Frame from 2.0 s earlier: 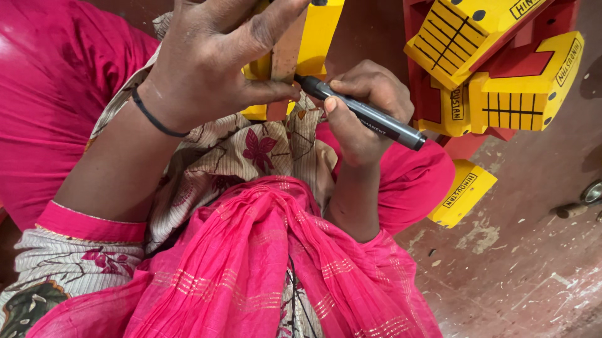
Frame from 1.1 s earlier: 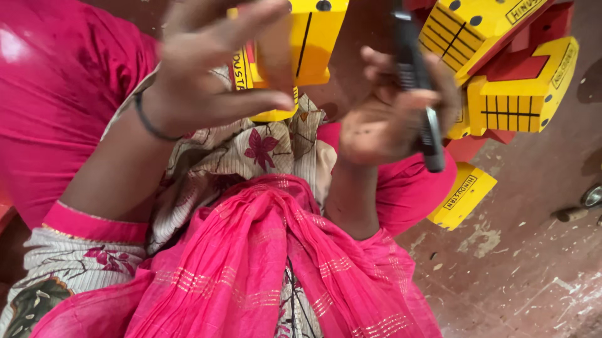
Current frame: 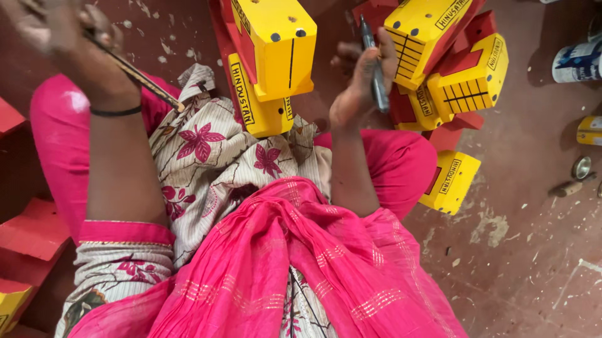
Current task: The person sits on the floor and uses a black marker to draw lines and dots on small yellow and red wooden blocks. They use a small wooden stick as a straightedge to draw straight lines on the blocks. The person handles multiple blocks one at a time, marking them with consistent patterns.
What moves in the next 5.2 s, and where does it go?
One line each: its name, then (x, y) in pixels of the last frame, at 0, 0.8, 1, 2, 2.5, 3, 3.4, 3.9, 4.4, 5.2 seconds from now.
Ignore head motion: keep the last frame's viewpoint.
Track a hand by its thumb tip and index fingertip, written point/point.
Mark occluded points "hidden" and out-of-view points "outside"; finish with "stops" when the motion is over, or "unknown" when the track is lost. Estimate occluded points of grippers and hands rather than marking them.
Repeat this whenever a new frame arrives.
black permanent marker: (373, 66) (270, 159) (294, 162) (408, 94) (392, 88) (376, 91) (384, 82) (388, 89) (385, 84) outside
flat wooden stick: (118, 62) (220, 107) (236, 111) (361, 30) (322, 45) (302, 62) (307, 64) (311, 67) (309, 67) (313, 62)
yellow and red wooden toy truck: (273, 45) (273, 45) (273, 45) (275, 35) (274, 33) (278, 19) (277, 16) (284, 14) stops
yellow and red wooden toy truck: (257, 103) (257, 103) (257, 103) (265, 100) (257, 103) (249, 115) stops
left hand: outside (157, 26)/(174, 28) (194, 35)/(203, 25) (281, 121)/(270, 41) (258, 93)/(234, 52) (278, 51)/(243, 16) (283, 58)/(268, 6) (296, 68)/(290, 17) (300, 69)/(289, 20) (300, 63)/(290, 18)
right hand: (377, 53)/(380, 32) (233, 143)/(257, 134) (275, 135)/(294, 128) (397, 64)/(426, 58) (368, 72)/(396, 59) (345, 82)/(374, 67) (357, 79)/(381, 62) (362, 85)/(386, 71) (368, 78)/(383, 60) (319, 11)/(333, 7)

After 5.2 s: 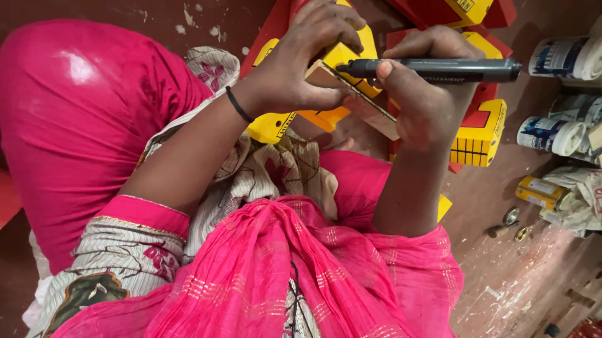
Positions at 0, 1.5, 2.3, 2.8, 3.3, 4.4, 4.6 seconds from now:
black permanent marker: (431, 69) (449, 102) (400, 130) (397, 134) (398, 113) (423, 103) (421, 103)
flat wooden stick: (356, 100) (350, 101) (334, 103) (331, 102) (336, 98) stops
yellow and red wooden toy truck: (343, 52) (340, 67) (335, 73) (333, 70) (339, 66) stops
left hand: (341, 95)/(348, 53) (338, 99)/(339, 54) (327, 103)/(320, 52) (323, 98)/(321, 41) (325, 95)/(328, 33) (331, 99)/(330, 35) (332, 100)/(332, 37)
right hand: (386, 65)/(397, 63) (401, 98)/(413, 96) (375, 128)/(392, 114) (382, 125)/(395, 109) (380, 103)/(390, 91) (415, 90)/(434, 77) (410, 94)/(425, 77)

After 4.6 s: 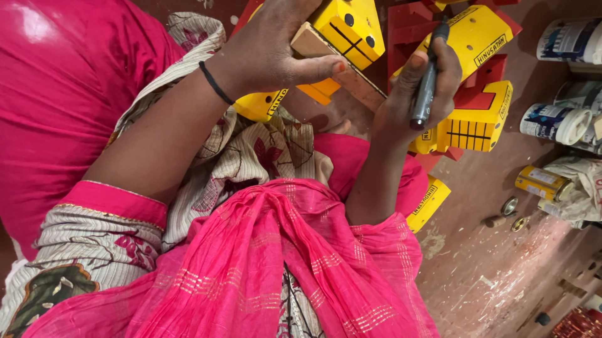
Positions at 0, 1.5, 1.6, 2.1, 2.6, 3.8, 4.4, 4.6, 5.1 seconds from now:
black permanent marker: (430, 73) (465, 88) (420, 109) (392, 111) (430, 107) (424, 97) (385, 112) (383, 113) (374, 119)
flat wooden stick: (340, 68) (344, 70) (343, 70) (329, 75) (330, 78) (333, 79) (325, 80) (324, 80) (315, 86)
yellow and red wooden toy truck: (342, 34) (346, 33) (346, 32) (335, 35) (338, 38) (344, 41) (338, 44) stops
left hand: (332, 70)/outside (331, 67)/(331, 4) (329, 67)/(328, 3) (314, 72)/(310, 16) (314, 75)/(314, 10) (319, 76)/(316, 14) (311, 78)/(312, 35) (311, 78)/(309, 33) (306, 84)/(300, 22)
right hand: (418, 62)/(436, 44) (456, 81)/(464, 54) (412, 97)/(423, 71) (367, 109)/(383, 93) (421, 108)/(429, 80) (392, 99)/(397, 89) (361, 112)/(381, 89) (355, 111)/(377, 91) (350, 116)/(364, 102)

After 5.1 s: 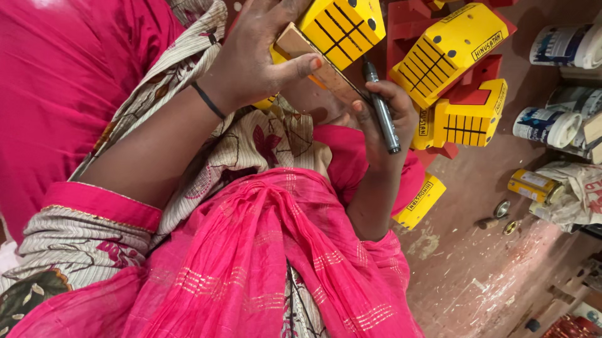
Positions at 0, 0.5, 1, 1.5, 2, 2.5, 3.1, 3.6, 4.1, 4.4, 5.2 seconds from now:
black permanent marker: (381, 105) (381, 103) (397, 100) (380, 62) (407, 79) (389, 64) (417, 91) (401, 102) (349, 95) (384, 90) (396, 54)
flat wooden stick: (322, 68) (324, 68) (327, 69) (330, 69) (330, 70) (328, 72) (328, 73) (301, 42) (269, 6) (270, 8) hidden
yellow and red wooden toy truck: (340, 30) (341, 30) (341, 28) (347, 17) (347, 28) (343, 24) (345, 36) (327, 37) (318, 38) (320, 39) (315, 41)
left hand: (314, 63)/outside (318, 62)/outside (316, 60)/(317, 1) (319, 61)/outside (319, 62)/(315, 5) (312, 62)/(307, 15) (313, 66)/(306, 26) unknown
right hand: (356, 102)/(371, 87) (357, 102)/(374, 85) (384, 92)/(400, 73) (355, 57)/(366, 43) (375, 80)/(385, 68) (356, 58)/(369, 42) (394, 82)/(403, 81) (404, 93)/(402, 81) (310, 97)/(353, 79) (384, 90)/(392, 69) (399, 57)/(392, 42)

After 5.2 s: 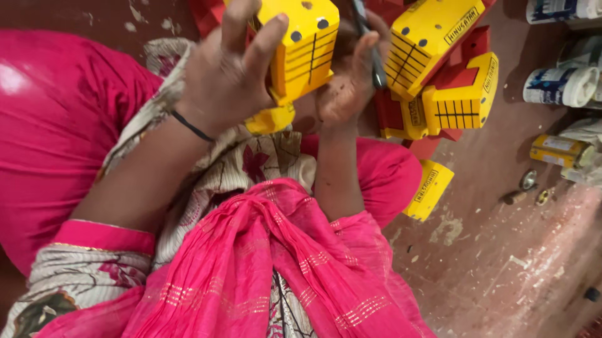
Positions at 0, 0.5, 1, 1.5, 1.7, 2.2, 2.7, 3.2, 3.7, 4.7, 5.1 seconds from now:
black permanent marker: (369, 42) (380, 117) (349, 127) (332, 128) (345, 118) (348, 118) (351, 120) (367, 110) (356, 135) (341, 133) (351, 150)
flat wooden stick: hidden hidden (200, 56) (195, 57) (196, 58) (196, 60) (196, 61) (197, 64) (201, 89) (211, 141) (286, 124)
yellow and red wooden toy truck: (292, 45) (273, 46) (272, 45) (270, 46) (269, 47) (267, 45) (265, 44) (266, 44) (272, 42) (274, 82) (274, 82)
left hand: (277, 78)/(279, 25) (290, 95)/(273, 44) (279, 92)/(275, 49) (272, 92)/(269, 54) (267, 98)/(268, 57) (271, 98)/(268, 56) (269, 98)/(267, 60) (260, 97)/(267, 64) (264, 97)/(266, 57) (137, 93)/(151, 94) (248, 108)/(239, 106)
right hand: (371, 45)/(364, 31) (363, 100)/(389, 86) (316, 117)/(337, 95) (300, 116)/(315, 95) (309, 109)/(327, 90) (314, 108)/(334, 90) (325, 103)/(342, 84) (347, 92)/(358, 83) (329, 118)/(342, 104) (336, 109)/(337, 88) (325, 132)/(348, 114)

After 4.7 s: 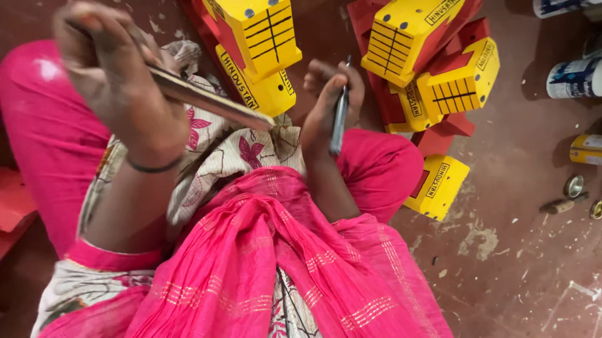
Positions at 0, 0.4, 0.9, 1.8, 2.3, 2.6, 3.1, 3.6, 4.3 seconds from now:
black permanent marker: (340, 108) (353, 125) (370, 65) (371, 64) (371, 62) (392, 58) (371, 59) (371, 59) (350, 60)
flat wooden stick: (193, 94) (279, 94) (298, 62) (301, 64) (304, 62) (304, 61) (306, 63) stops
yellow and red wooden toy truck: (254, 33) (254, 33) (253, 17) (258, 24) (262, 25) (262, 26) (265, 29) (267, 29) (269, 32)
left hand: (113, 29)/(133, 40) (235, 70)/(230, 74) (277, 83)/(237, 73) (280, 83)/(249, 87) (282, 83)/(249, 91) (284, 84)/(251, 94) (286, 84)/(252, 93) stops
right hand: (331, 79)/(334, 64) (322, 105)/(346, 88) (334, 51)/(354, 30) (337, 52)/(358, 30) (338, 51)/(361, 25) (385, 39)/(392, 21) (350, 41)/(368, 24) (350, 41)/(369, 24) (308, 65)/(320, 63)

